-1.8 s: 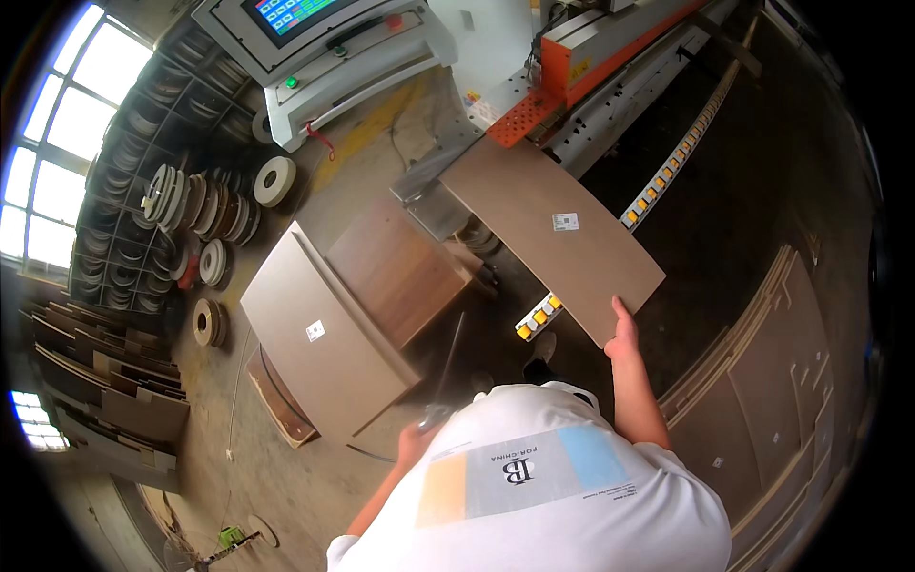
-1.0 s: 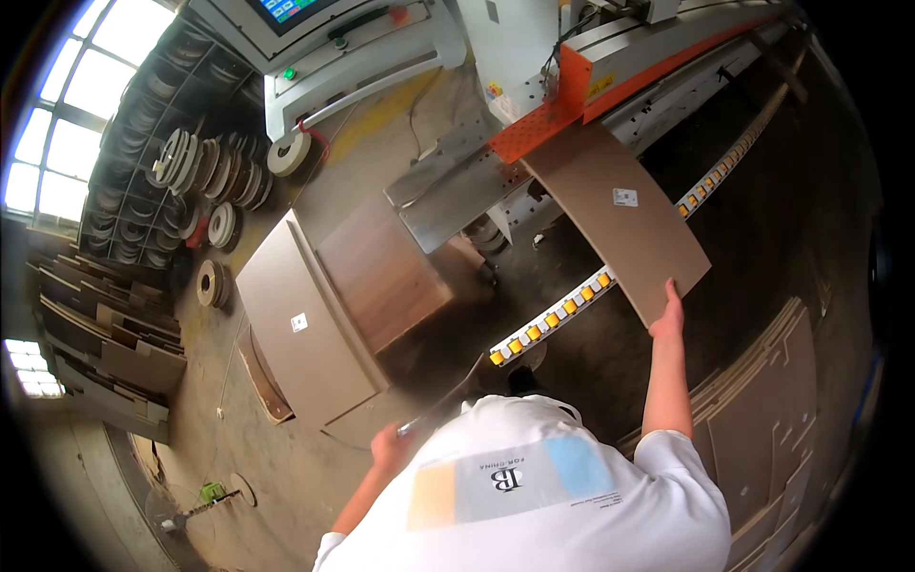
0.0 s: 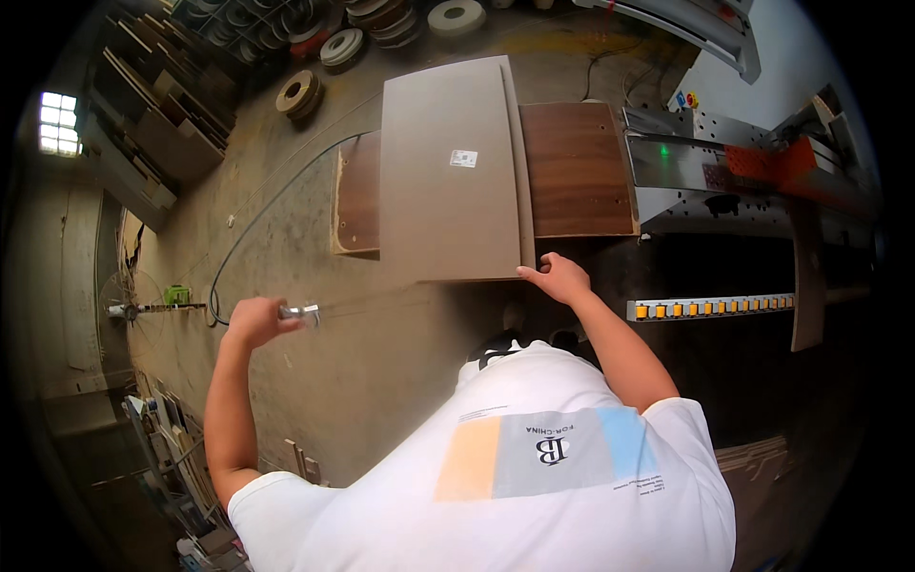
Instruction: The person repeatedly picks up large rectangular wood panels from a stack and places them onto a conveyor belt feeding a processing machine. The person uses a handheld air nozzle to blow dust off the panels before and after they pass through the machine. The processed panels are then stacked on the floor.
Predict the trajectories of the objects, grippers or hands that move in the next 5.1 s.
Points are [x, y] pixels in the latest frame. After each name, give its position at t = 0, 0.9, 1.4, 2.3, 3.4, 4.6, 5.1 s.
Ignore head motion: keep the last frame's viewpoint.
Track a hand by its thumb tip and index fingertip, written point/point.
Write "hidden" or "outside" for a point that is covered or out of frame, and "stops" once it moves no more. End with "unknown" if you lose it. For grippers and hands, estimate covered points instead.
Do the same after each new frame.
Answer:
narrow brown wood panel: [450, 172] [514, 211] [518, 219] [691, 295] [750, 265] [813, 289] [813, 289]
wide brown wood panel: [523, 186] [523, 186] [523, 186] [523, 186] [523, 186] [523, 186] [454, 178]
metal air nozzle with hose: [297, 312] [380, 303] [395, 283] [491, 288] [556, 306] [376, 305] [320, 348]
left hand: [297, 317]/[278, 309] [382, 313]/[368, 315] [396, 292]/[399, 312] [492, 298]/[479, 297] [556, 323]/[546, 316] [374, 316]/[362, 325] [326, 361]/[313, 366]
right hand: [524, 274]/[548, 259] [590, 270]/[586, 267] [613, 304]/[602, 291] [662, 401]/[660, 384] [718, 347]/[707, 337] [628, 275]/[623, 272] [523, 269]/[524, 263]

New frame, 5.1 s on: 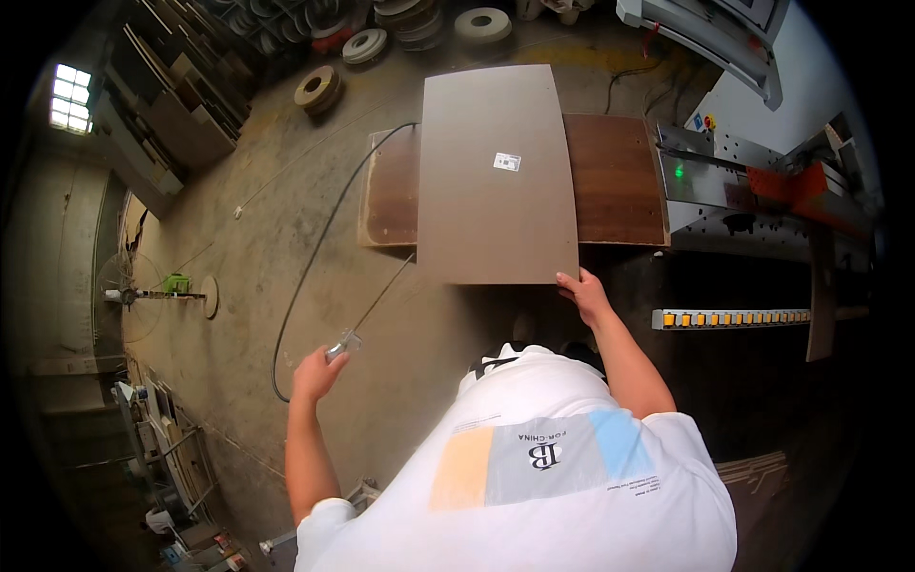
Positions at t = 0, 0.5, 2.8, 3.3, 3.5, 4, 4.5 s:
wide brown wood panel: [497, 179] [581, 180] [665, 292] [726, 291] [738, 288] [775, 291] [797, 299]
metal air nozzle with hose: [342, 346] [407, 316] [467, 283] [574, 272] [596, 289] [603, 296] [620, 289]
left hand: [349, 360]/[332, 365] [410, 327]/[409, 334] [461, 294]/[446, 284] [567, 275]/[559, 251] [589, 295]/[581, 274] [599, 304]/[587, 285] [618, 298]/[604, 280]
right hand: [559, 274]/[557, 269] [689, 290]/[691, 277] [676, 416]/[662, 409] [674, 383]/[663, 374] [681, 374]/[668, 368] [712, 371]/[699, 365] [740, 368]/[726, 363]

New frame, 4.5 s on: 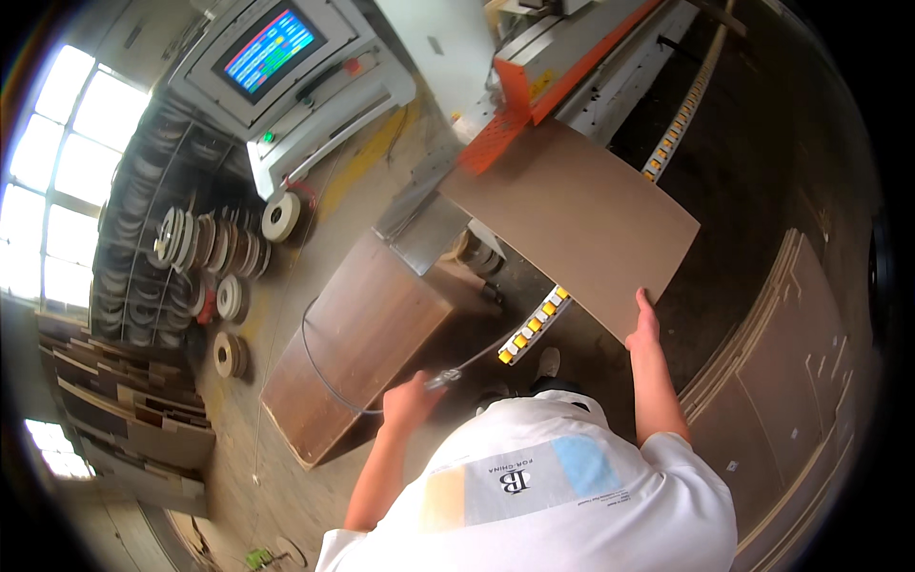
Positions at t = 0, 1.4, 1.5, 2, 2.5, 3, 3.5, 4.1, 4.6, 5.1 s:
wide brown wood panel: [579, 222] [688, 21] stops
metal air nozzle with hose: [443, 379] [599, 483] [611, 499] [634, 496] [527, 465] [289, 258] [300, 195] [352, 173] hidden hidden
left hand: [444, 389]/[427, 385] [578, 441]/[565, 432] [589, 453]/[580, 442] [606, 453]/[599, 443] [502, 435]/[500, 409] [319, 246]/[316, 240] [318, 190]/[321, 189] [554, 249]/[557, 255] [667, 263]/[660, 265] [765, 191]/[761, 194]
right hand: [641, 288]/[632, 292] [543, 493]/[542, 485] [550, 486]/[545, 484] [571, 507]/[564, 506] [668, 464]/[661, 456] [598, 428]/[598, 430] [617, 437]/[615, 438] [656, 411]/[653, 412] [723, 328]/[717, 330] [757, 330]/[756, 331]

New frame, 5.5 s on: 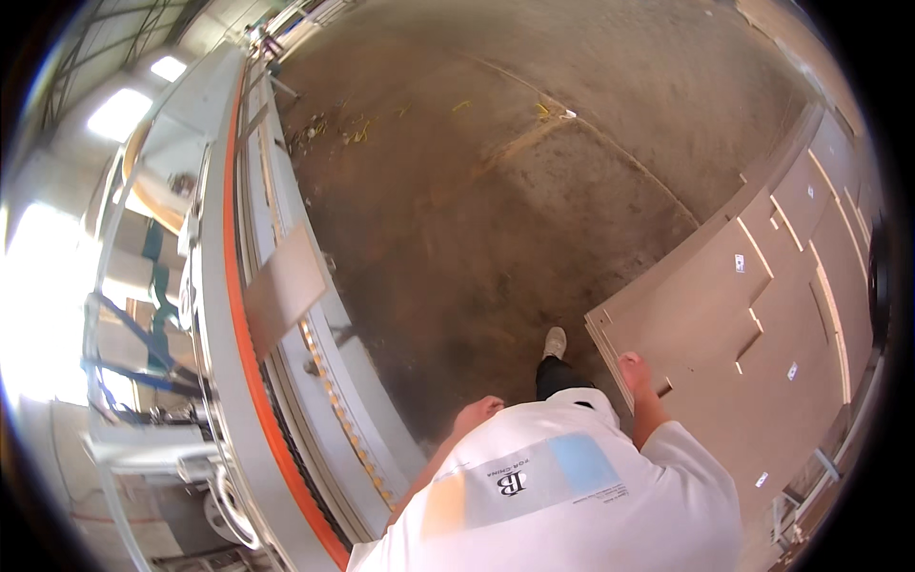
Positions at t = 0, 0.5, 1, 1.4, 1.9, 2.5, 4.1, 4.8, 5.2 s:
left hand: [501, 411]/[500, 407] [461, 308]/[463, 311] [481, 155]/[486, 161] [462, 307]/[467, 312] [399, 306]/[402, 309] [202, 367]/[197, 372] [209, 370]/[212, 384] [217, 335]/[208, 343] [373, 224]/[379, 225]
right hand: [622, 358]/[623, 360] [616, 316]/[628, 330] [612, 228]/[615, 234] [541, 112]/[542, 116] [415, 189]/[419, 191] [230, 259]/[230, 260] [195, 276]/[195, 273] [197, 276]/[198, 280] [215, 291]/[212, 297]

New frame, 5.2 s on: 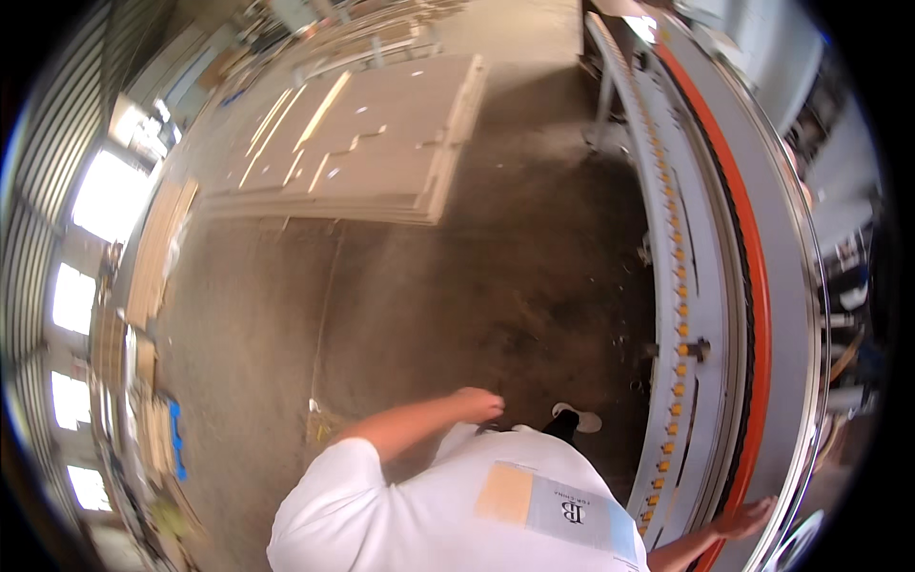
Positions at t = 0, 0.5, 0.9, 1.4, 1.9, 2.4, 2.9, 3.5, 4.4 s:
left hand: [498, 414]/[497, 413] [406, 401]/[413, 398] [350, 389]/[358, 394] [303, 357]/[309, 361] [260, 309]/[264, 313] [241, 265]/[245, 268] [229, 213]/[230, 215] [221, 195]/[219, 196] [241, 195]/[243, 196]
right hand: [762, 499]/[772, 494] [540, 362]/[541, 365] [487, 327]/[489, 327] [335, 222]/[337, 225] [357, 250]/[356, 250] [286, 210]/[289, 212] [256, 190]/[262, 193] [249, 187]/[257, 189] [294, 185]/[303, 182]

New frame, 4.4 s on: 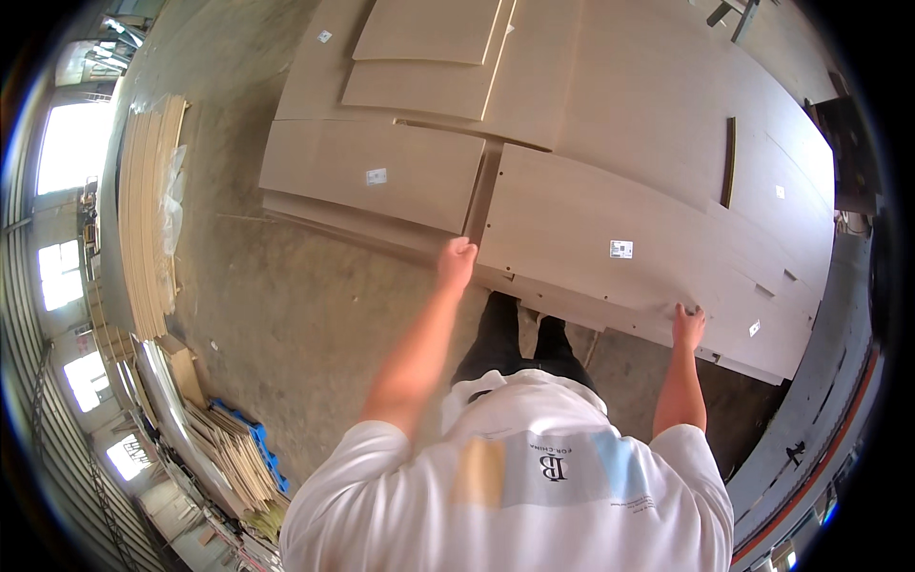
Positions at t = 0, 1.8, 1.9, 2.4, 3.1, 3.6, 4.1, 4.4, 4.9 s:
bundle of long brown wood panels: [603, 243] [532, 228] [535, 227] [599, 247] [631, 254] [633, 263] [649, 266] [666, 282] [725, 295]
left hand: [473, 246]/[466, 240] [415, 223]/[405, 216] [411, 221]/[398, 213] [477, 223]/[446, 208] [505, 270]/[473, 257] [497, 263]/[500, 267] [523, 278]/[521, 280] [549, 289]/[543, 292] [648, 359]/[642, 354]
right hand: [680, 304]/[697, 306] [648, 257]/[652, 278] [655, 263]/[659, 280] [650, 330]/[662, 330] [684, 310]/[676, 311] [692, 304]/[676, 308] [679, 295]/[662, 298] [698, 312]/[680, 316] [754, 309]/[741, 312]

